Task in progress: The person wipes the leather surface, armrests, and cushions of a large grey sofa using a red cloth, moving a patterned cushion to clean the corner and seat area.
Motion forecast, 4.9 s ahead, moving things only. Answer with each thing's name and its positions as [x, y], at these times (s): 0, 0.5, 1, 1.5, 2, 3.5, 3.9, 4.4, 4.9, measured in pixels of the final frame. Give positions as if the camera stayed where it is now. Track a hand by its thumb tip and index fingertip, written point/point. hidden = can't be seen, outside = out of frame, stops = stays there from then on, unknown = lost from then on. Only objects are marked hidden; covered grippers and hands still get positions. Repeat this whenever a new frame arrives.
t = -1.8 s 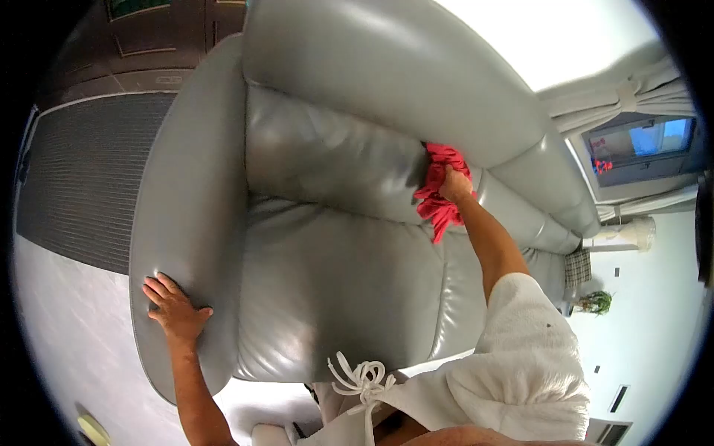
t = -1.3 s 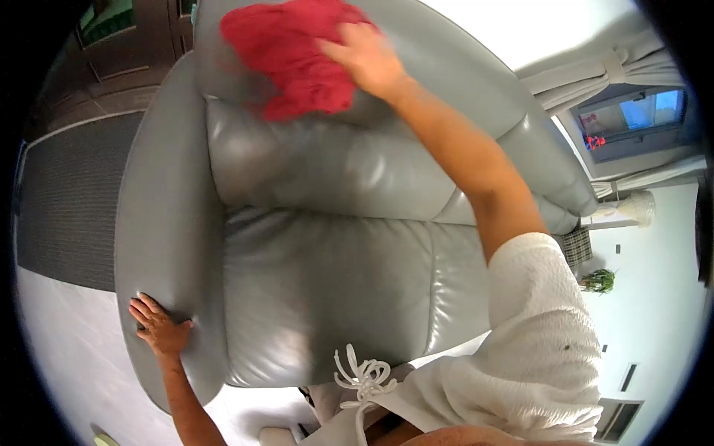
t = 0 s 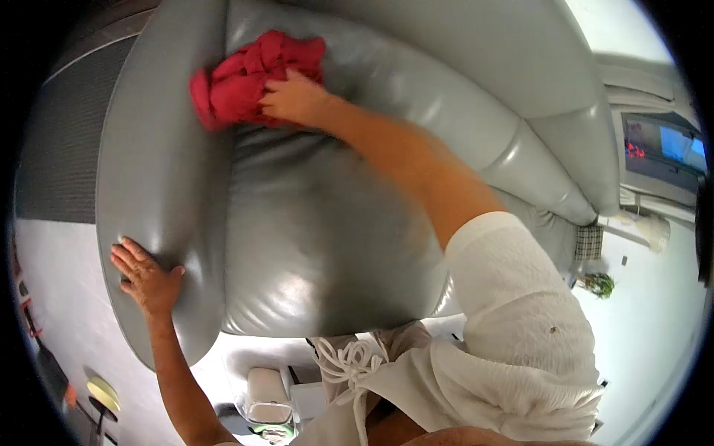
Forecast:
red cloth: [254, 78] [463, 107] [523, 136] [342, 112] [305, 142] [452, 240] [419, 320] [466, 251] [401, 336]
left hand: [172, 269]/[121, 239] [164, 273]/[120, 243] [151, 272]/[112, 243] [166, 271]/[120, 242] [169, 271]/[122, 242] [320, 268]/[304, 225] [327, 265]/[312, 232] [346, 353]/[338, 345] [391, 345]/[382, 339]
right hand: [283, 108]/[273, 106] [479, 127]/[472, 119] [506, 155]/[513, 145] [335, 151]/[329, 129] [322, 156]/[312, 144] [446, 253]/[447, 247] [412, 339]/[414, 332] [480, 248]/[477, 231] [403, 352]/[397, 341]

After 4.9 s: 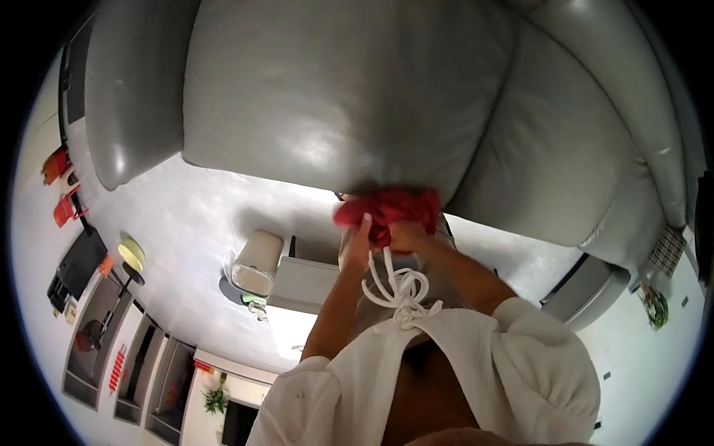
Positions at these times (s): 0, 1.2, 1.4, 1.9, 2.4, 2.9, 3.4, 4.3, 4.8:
red cloth: [390, 214] [214, 172] [195, 151] outside [190, 102] [186, 175] [216, 179] [296, 192] [404, 209]
left hand: [365, 217]/[366, 212] [214, 176]/[198, 162] [211, 153]/[194, 136] outside [189, 132]/[183, 112] [165, 172]/[165, 168] unknown
right hand: [385, 240]/[385, 221] [448, 25]/[462, 11] [436, 18]/[452, 4] [431, 16]/[447, 1] [433, 18]/[448, 2] [428, 22]/[444, 8] [425, 24]/[441, 10] [432, 26]/[449, 11] [461, 119]/[470, 95]

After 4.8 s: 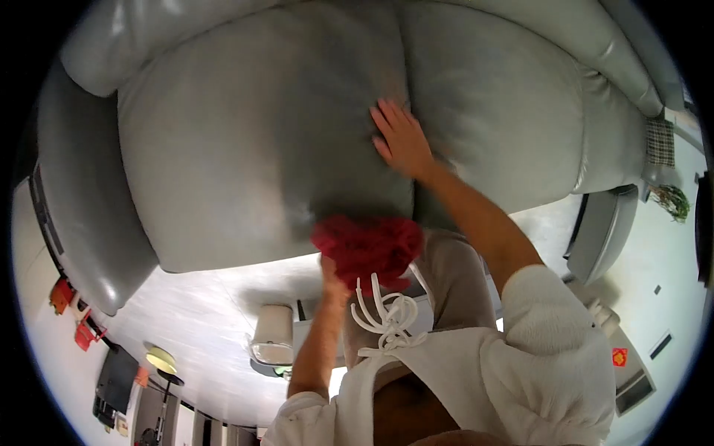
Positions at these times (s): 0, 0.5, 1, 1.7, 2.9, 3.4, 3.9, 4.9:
red cloth: [368, 249] [314, 41] [369, 13] [405, 119] [422, 12] [439, 15] [542, 65] outside
left hand: [348, 252]/[342, 240] [344, 39]/[322, 14] [404, 17]/[397, 2] [431, 123]/[409, 92] outside [452, 27]/[442, 16] [543, 82]/[533, 57] outside
right hand: [376, 140]/[374, 111] [515, 127]/[511, 113] [528, 80]/[530, 65] [529, 80]/[532, 66] [530, 81]/[532, 66] [525, 82]/[528, 68] [559, 87]/[551, 78] outside

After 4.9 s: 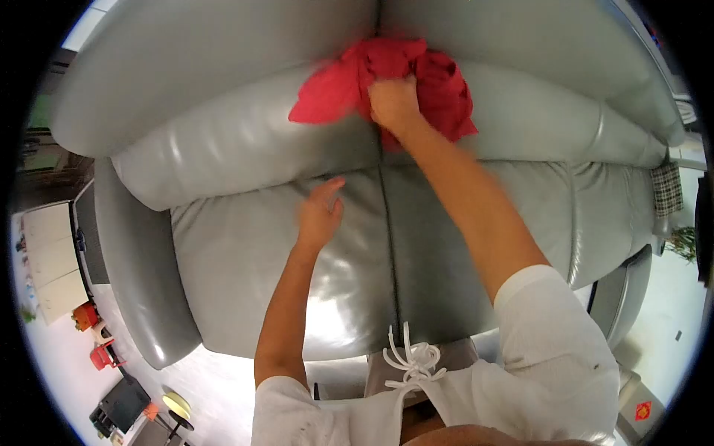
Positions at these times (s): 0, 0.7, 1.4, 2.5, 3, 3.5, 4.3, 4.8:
red cloth: [388, 89] [409, 187] [560, 165] outside [637, 89] outside [548, 104] [599, 123]
left hand: [338, 199]/[341, 181] [374, 119]/[381, 74] [373, 121]/[385, 74] [377, 121]/[386, 66] [381, 117]/[393, 65] [365, 109]/[385, 70] [365, 119]/[384, 66] [361, 118]/[379, 71]
right hand: [378, 104]/[381, 101] [388, 186]/[384, 176] [565, 156]/[564, 145] unknown

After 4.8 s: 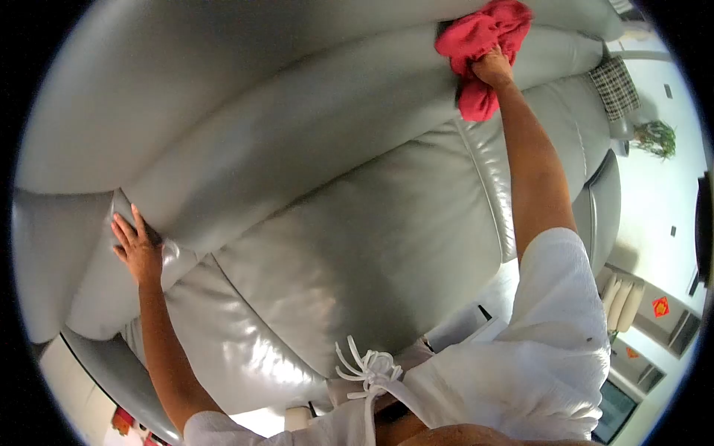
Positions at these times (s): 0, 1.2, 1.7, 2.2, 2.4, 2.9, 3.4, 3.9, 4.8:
red cloth: [482, 50] [227, 262] [355, 185] [464, 135] [467, 136] [468, 134] [478, 150] [504, 255] [423, 175]
left hand: [156, 244]/[134, 204] [155, 241]/[137, 207] [151, 242]/[134, 207] [146, 241]/[130, 211] [146, 239]/[129, 212] [141, 241]/[124, 216] [144, 237]/[127, 212] [145, 239]/[131, 207] [280, 313]/[257, 297]
right hand: [474, 61]/[479, 49] [237, 277]/[236, 275] [380, 196]/[379, 195] [453, 139]/[462, 131] [456, 137]/[463, 131] [458, 128]/[459, 126] [462, 145]/[466, 139] [498, 254]/[500, 253] [408, 165]/[412, 150]

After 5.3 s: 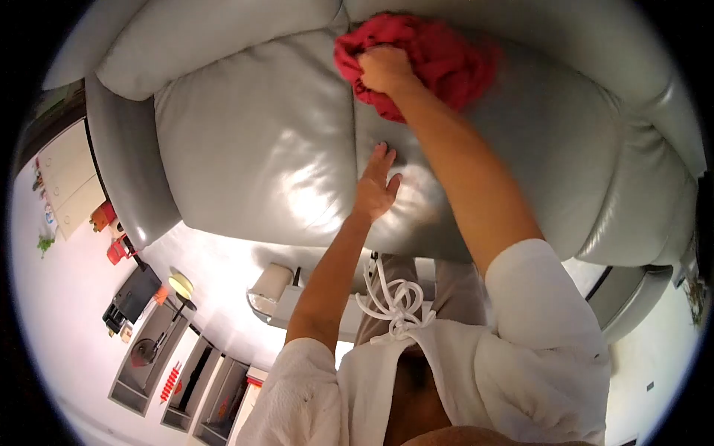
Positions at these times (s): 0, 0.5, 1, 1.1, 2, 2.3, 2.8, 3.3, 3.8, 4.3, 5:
red cloth: [413, 65] [387, 239] [373, 214] [367, 201] [605, 150] [578, 239] [577, 202] [440, 226] [392, 282] [307, 253] [547, 268]
left hand: [396, 177]/[391, 153] [334, 257]/[334, 250] [357, 237]/[371, 217] [349, 216]/[366, 196] [605, 162]/[615, 139] [577, 264]/[582, 253] [569, 220]/[584, 200] [427, 227]/[428, 208] [389, 281]/[367, 273] [311, 242]/[305, 238] [513, 246]/[520, 243]
right hand: [370, 73]/[370, 70] [370, 265]/[372, 261] [371, 203]/[374, 187] [361, 193]/[364, 175] [618, 212]/[625, 202] [618, 215]/[624, 203] [618, 212]/[625, 201] [555, 179]/[568, 163] [550, 181]/[564, 163] [546, 179]/[560, 159] [544, 178]/[557, 161]

